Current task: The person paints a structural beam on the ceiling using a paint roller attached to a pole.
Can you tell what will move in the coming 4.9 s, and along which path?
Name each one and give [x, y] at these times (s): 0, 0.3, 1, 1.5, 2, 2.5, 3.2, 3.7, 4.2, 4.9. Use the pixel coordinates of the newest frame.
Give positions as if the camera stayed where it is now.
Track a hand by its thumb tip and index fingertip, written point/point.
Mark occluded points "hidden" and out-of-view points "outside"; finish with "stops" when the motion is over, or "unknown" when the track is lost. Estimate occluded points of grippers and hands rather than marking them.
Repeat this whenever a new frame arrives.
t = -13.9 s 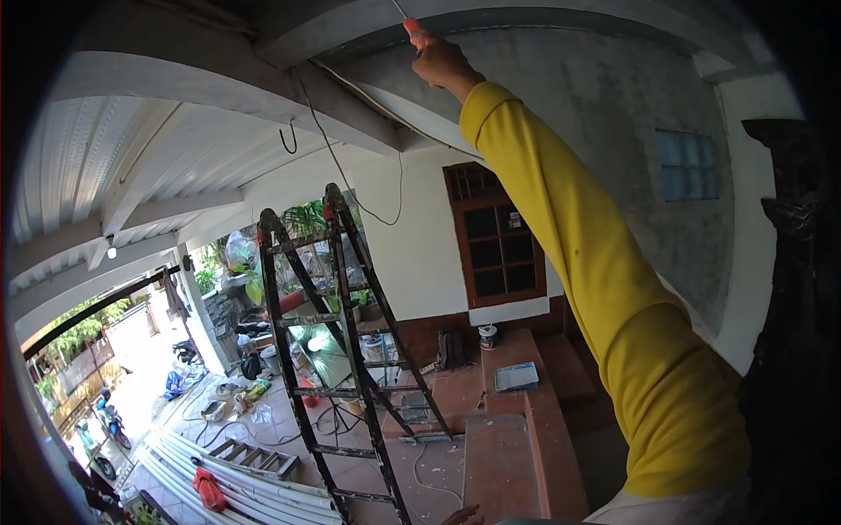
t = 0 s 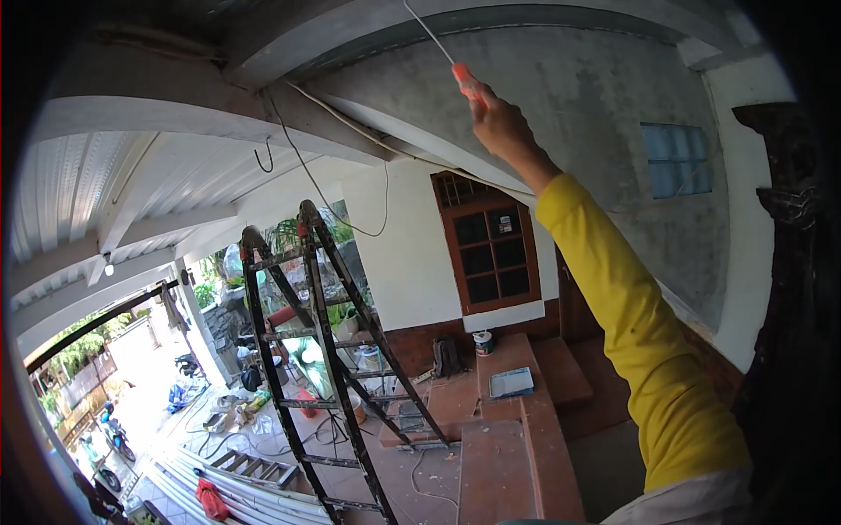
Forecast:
long paint roller with orange handle: hidden hidden [477, 16] [524, 46] [576, 91] [580, 6] [664, 78] [652, 61] [614, 31] [610, 59]

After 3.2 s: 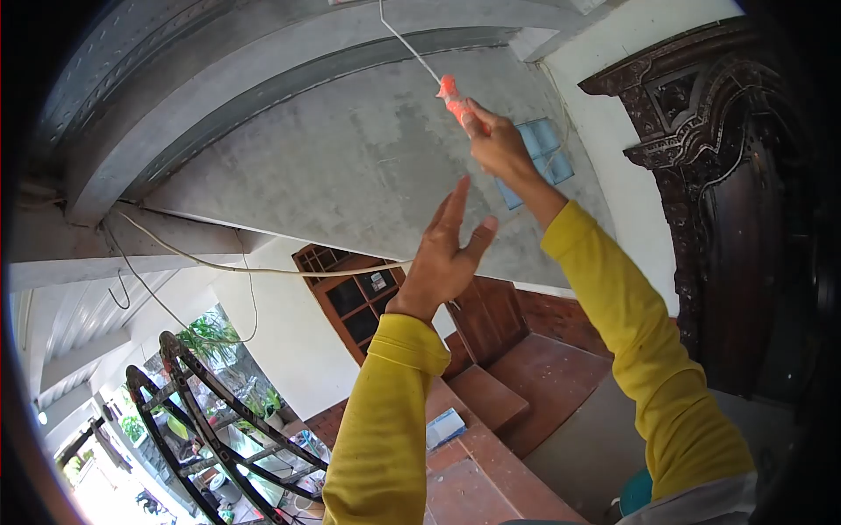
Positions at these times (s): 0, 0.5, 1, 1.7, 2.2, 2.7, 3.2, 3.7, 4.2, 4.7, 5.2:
long paint roller with orange handle: [448, 87] [433, 71] [371, 56] [369, 96] [380, 145] [444, 114] [442, 154] [343, 115] [310, 152] [240, 118] [259, 195]
left hand: [488, 222]/[457, 179] [476, 216]/[441, 182] [437, 172]/[409, 156] [410, 233]/[380, 211] [417, 268]/[387, 244] [411, 303]/[379, 281] [427, 332]/[388, 304] [374, 372]/[336, 342] [358, 379]/[319, 340] [332, 443]/[292, 407] [325, 499]/[285, 468]
right hand: [461, 114]/[464, 101] [446, 94]/[442, 84] [387, 78]/[389, 75] [387, 136]/[393, 117] [396, 182]/[403, 156] [459, 148]/[465, 131] [456, 183]/[461, 163] [365, 143]/[370, 121] [329, 186]/[327, 158] [254, 147]/[263, 127] [276, 237]/[280, 205]

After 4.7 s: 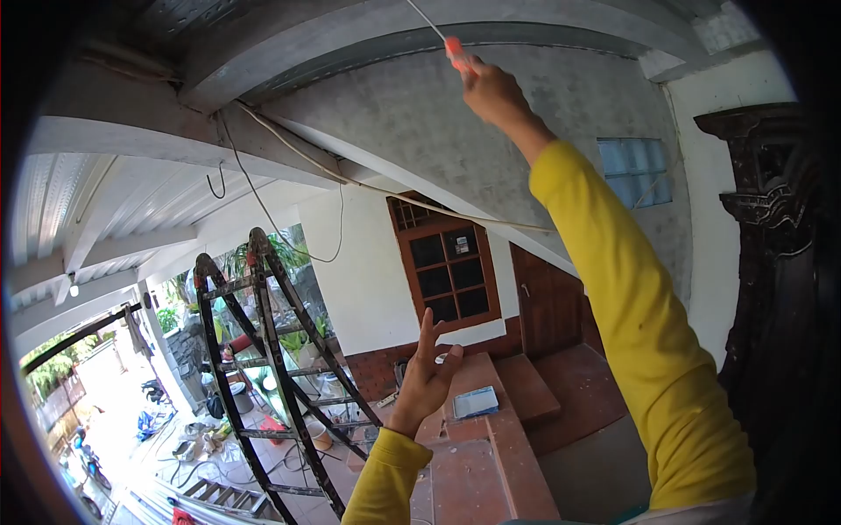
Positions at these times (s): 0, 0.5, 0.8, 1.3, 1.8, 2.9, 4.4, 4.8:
long paint roller with orange handle: [453, 47] [460, 115] [385, 77] [379, 126] [366, 124] [383, 56] [379, 122] [362, 125]
left hand: [458, 351]/[426, 309] [422, 409]/[389, 371] [399, 412]/[364, 372] [380, 445]/[347, 410] [404, 446]/[368, 409] [409, 454]/[373, 420] [397, 498]/[369, 476] [394, 505]/[365, 484]
right hand: [464, 76]/[469, 63] [468, 154]/[475, 130] [394, 106]/[402, 89] [385, 158]/[393, 131] [374, 160]/[380, 135] [391, 92]/[396, 75] [398, 157]/[399, 130] [378, 164]/[381, 134]

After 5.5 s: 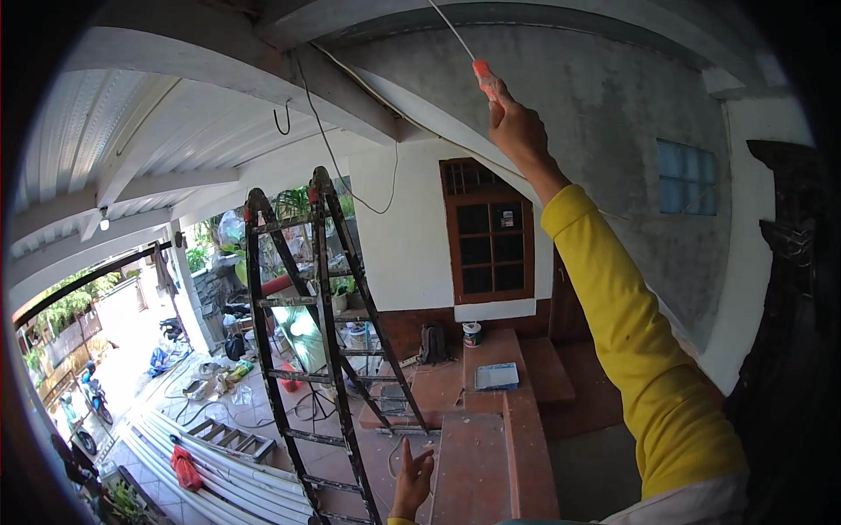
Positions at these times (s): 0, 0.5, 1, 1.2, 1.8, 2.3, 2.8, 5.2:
long paint roller with orange handle: [481, 70] [497, 78] [416, 41] [387, 21] [382, 21] [457, 143] [556, 474] hidden
left hand: [430, 460]/[403, 441] [437, 454]/[409, 433] [419, 462]/[396, 443] [403, 466]/[376, 448] [414, 471]/[386, 456] [433, 492]/[416, 476] [518, 514]/[510, 502] outside
right hand: [494, 108]/[501, 84] [507, 110]/[512, 87] [428, 66]/[428, 50] [401, 44]/[399, 31] [394, 45]/[391, 36] [469, 183]/[479, 154] [552, 480]/[556, 476] unknown

